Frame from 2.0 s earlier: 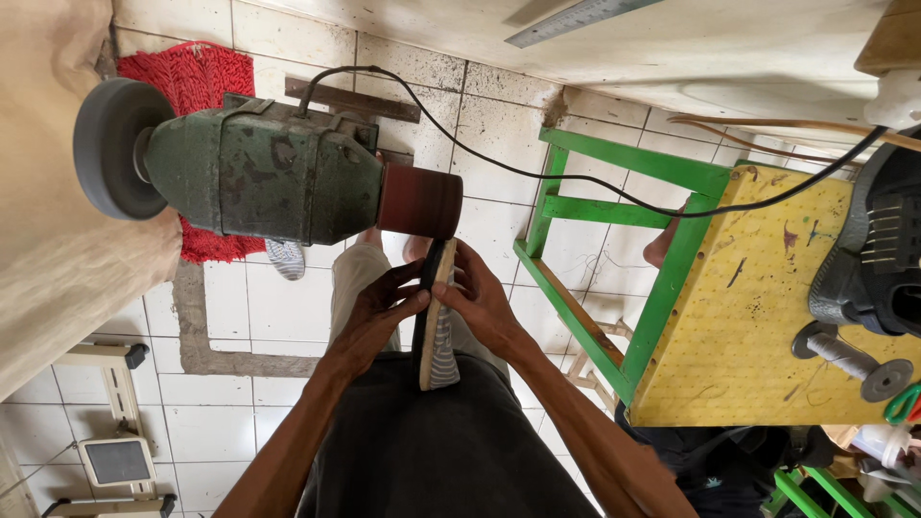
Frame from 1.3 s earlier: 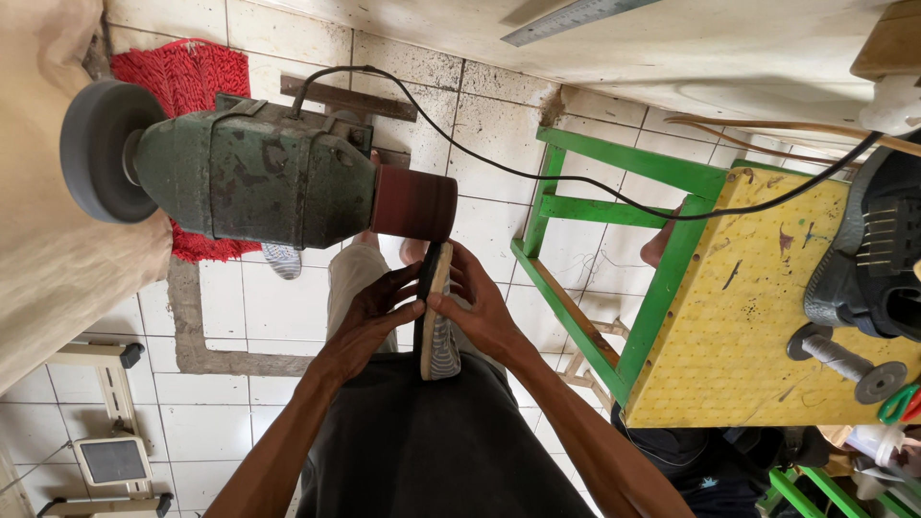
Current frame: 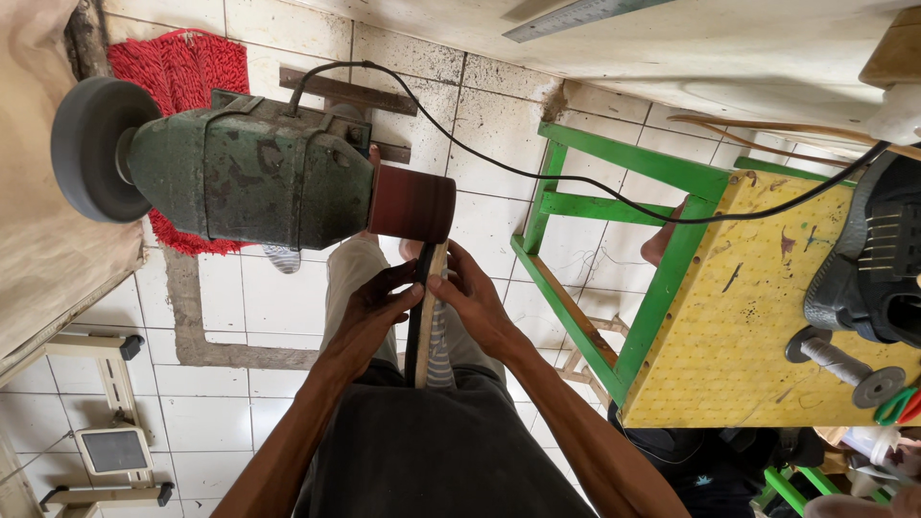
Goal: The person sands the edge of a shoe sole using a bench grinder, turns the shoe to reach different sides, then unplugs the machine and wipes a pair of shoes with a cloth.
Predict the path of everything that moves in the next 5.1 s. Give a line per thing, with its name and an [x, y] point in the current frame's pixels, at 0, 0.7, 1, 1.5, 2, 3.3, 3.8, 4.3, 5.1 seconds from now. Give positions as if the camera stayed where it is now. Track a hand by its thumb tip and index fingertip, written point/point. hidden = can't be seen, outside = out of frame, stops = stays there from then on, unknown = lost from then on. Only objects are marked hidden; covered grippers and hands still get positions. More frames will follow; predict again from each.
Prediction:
striped canvas shoe with black sole: [430, 317] [429, 317] [428, 295] [433, 281] [431, 282] [433, 283] [432, 276] [432, 276] [436, 269]
left hand: [430, 288]/[421, 268] [423, 305]/[420, 271] [448, 300]/[419, 268] [452, 279]/[425, 261] [448, 286]/[423, 261] [443, 284]/[420, 260] [441, 292]/[419, 262] [444, 298]/[421, 267] [444, 286]/[421, 261]
right hand: [423, 280]/[442, 245] [418, 302]/[445, 246] [422, 307]/[447, 251] [427, 287]/[449, 238] [430, 291]/[449, 243] [428, 287]/[453, 236] [427, 296]/[452, 244] [433, 299]/[453, 245] [425, 292]/[451, 237]

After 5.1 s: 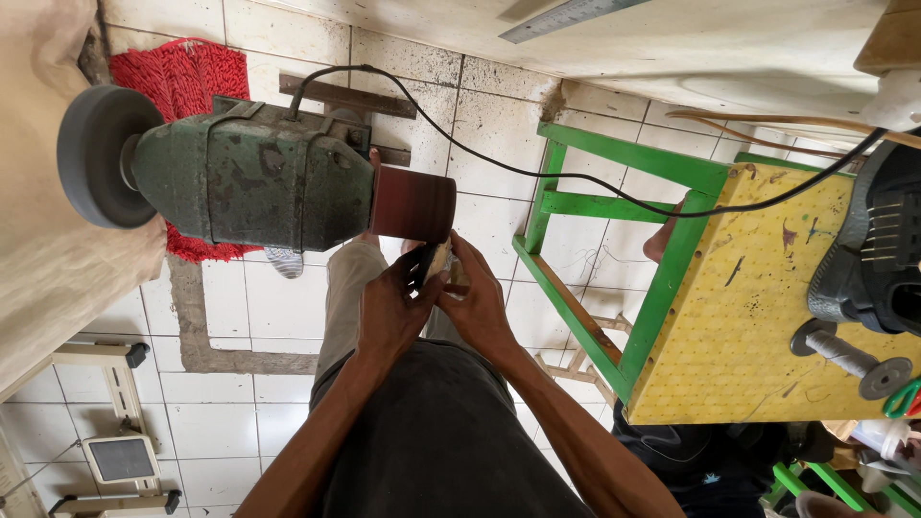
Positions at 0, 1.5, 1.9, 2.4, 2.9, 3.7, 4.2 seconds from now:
striped canvas shoe with black sole: [439, 268] [457, 248] [455, 247] [455, 250] [457, 253] [454, 259] [452, 260]
left hand: [447, 284]/[423, 261] [458, 299]/[434, 272] [454, 280]/[430, 261] [455, 288]/[433, 268] [453, 298]/[430, 276] [448, 317]/[423, 287] [445, 329]/[413, 296]
right hand: [428, 291]/[453, 236] [446, 300]/[458, 258] [440, 288]/[461, 245] [441, 295]/[460, 253] [440, 300]/[455, 260] [433, 313]/[447, 273] [437, 325]/[441, 290]

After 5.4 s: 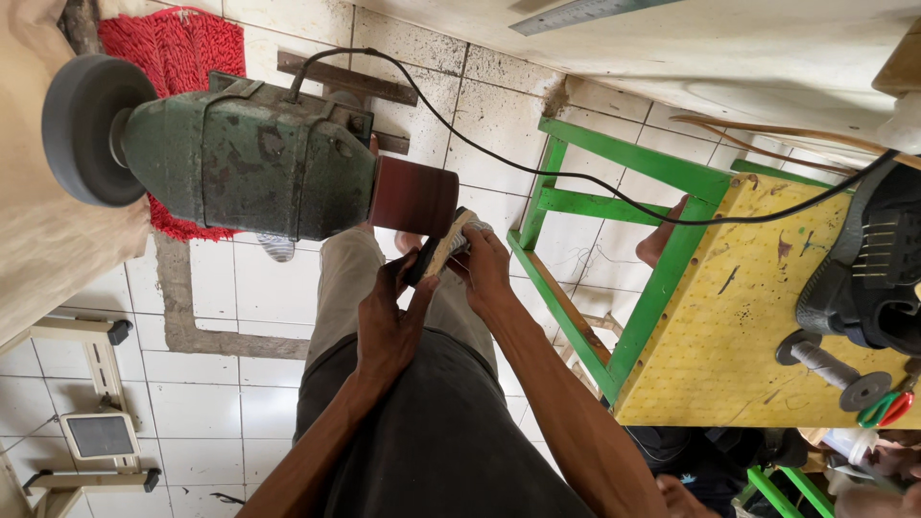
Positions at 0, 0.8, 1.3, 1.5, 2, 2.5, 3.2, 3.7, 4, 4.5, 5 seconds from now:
striped canvas shoe with black sole: [445, 248] [443, 246] [450, 252] [454, 255] [451, 266] [449, 266] [444, 292] [445, 315] [445, 314] [441, 339] [439, 364]
left hand: [438, 286]/[414, 267] [438, 284]/[415, 268] [434, 308]/[412, 286] [434, 318]/[410, 296] [423, 338]/[402, 316] [431, 349]/[407, 325] [425, 376]/[400, 354] [422, 411]/[395, 391] [423, 404]/[395, 380] [419, 431]/[392, 412] [416, 450]/[389, 431]
right hand: [464, 233]/[468, 242] [464, 236]/[468, 242] [466, 236]/[470, 244] [465, 237]/[467, 245] [467, 248]/[472, 262] [467, 249]/[471, 261] [459, 265]/[461, 277] [455, 290]/[455, 295] [455, 284]/[454, 286] [452, 302]/[451, 305] [449, 316]/[448, 318]

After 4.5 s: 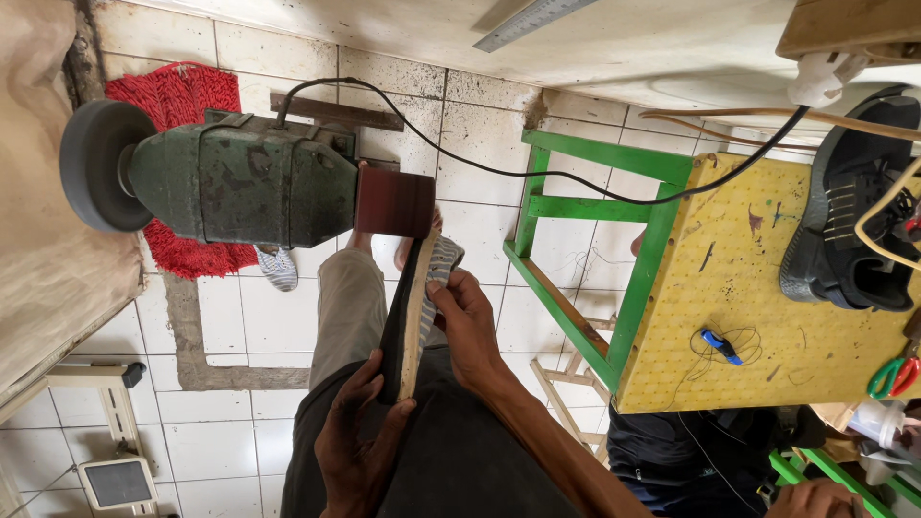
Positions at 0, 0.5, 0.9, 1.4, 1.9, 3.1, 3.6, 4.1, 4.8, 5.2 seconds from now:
striped canvas shoe with black sole: [413, 312] [413, 327] [408, 348] [412, 342] [417, 323] [417, 334] [270, 358] [242, 359] stops
white plug with black cord: [819, 81] [819, 81] [819, 81] [819, 81] [819, 81] [819, 81] [819, 81] [819, 81] [754, 105] [728, 107]
left hand: [409, 414]/[382, 395] [408, 432]/[380, 413] [375, 445]/[358, 391] [391, 398]/[381, 357] [400, 358]/[391, 333] [398, 388]/[388, 348] [242, 393]/[259, 387] [469, 375]/[481, 367] outside/[812, 126] [782, 22]/[711, 41]
right hand: [433, 293]/[433, 296] [431, 306]/[431, 308] [421, 347]/[418, 351] [438, 303]/[430, 297] [447, 267]/[440, 269] [446, 285]/[446, 296] [521, 312]/[508, 321] [809, 169]/[813, 138] [829, 120]/[728, 139] [765, 126]/[701, 142]

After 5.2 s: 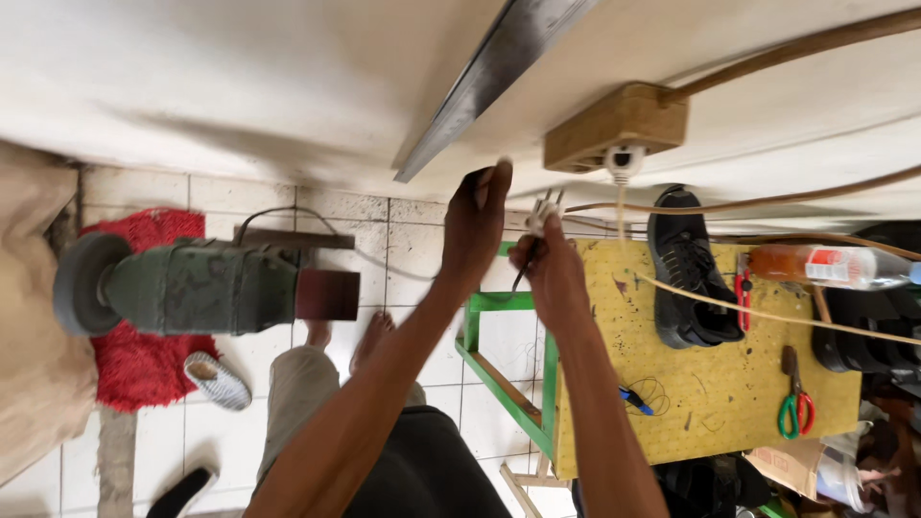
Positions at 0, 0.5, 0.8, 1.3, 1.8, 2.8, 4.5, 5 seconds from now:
striped canvas shoe with black sole: [180, 494] [180, 494] [180, 494] [180, 494] [180, 494] [170, 509] outside outside
white plug with black cord: [544, 213] [535, 179] [445, 255] [378, 313] [378, 313] hidden hidden hidden
left hand: [515, 170]/[507, 178] outside outside outside outside [181, 490]/[196, 507] outside unknown
right hand: [559, 222]/[529, 235] [541, 216]/[564, 197] [508, 287]/[522, 259] outside [315, 492]/[325, 478] [224, 382]/[219, 384] unknown

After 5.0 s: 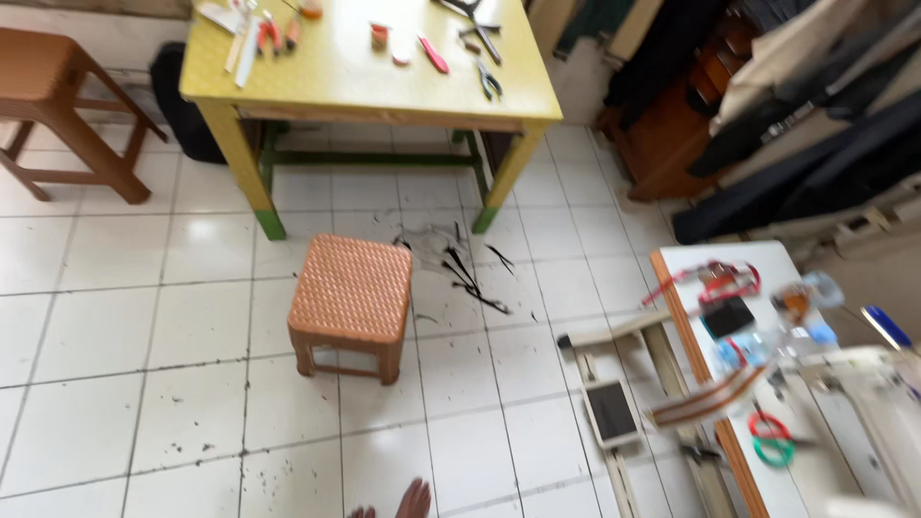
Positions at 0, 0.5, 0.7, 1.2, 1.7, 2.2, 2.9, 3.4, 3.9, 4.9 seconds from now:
striped canvas shoe with black sole: [270, 480] [259, 349] [258, 178] [312, 39] [349, 86] hidden hidden hidden [270, 145] [334, 40]
striped canvas shoe with black sole: hidden [518, 337] [454, 201] [367, 81] [354, 96] stops
brown woven-top plastic stool: [353, 299] [353, 299] [353, 299] [353, 299] [392, 232] [399, 255] hidden hidden [378, 301] [378, 301]
grey cloth rag: [426, 248] [426, 248] [426, 248] [426, 248] [426, 248] [426, 248] [426, 248] [426, 248] [403, 264] [370, 251]

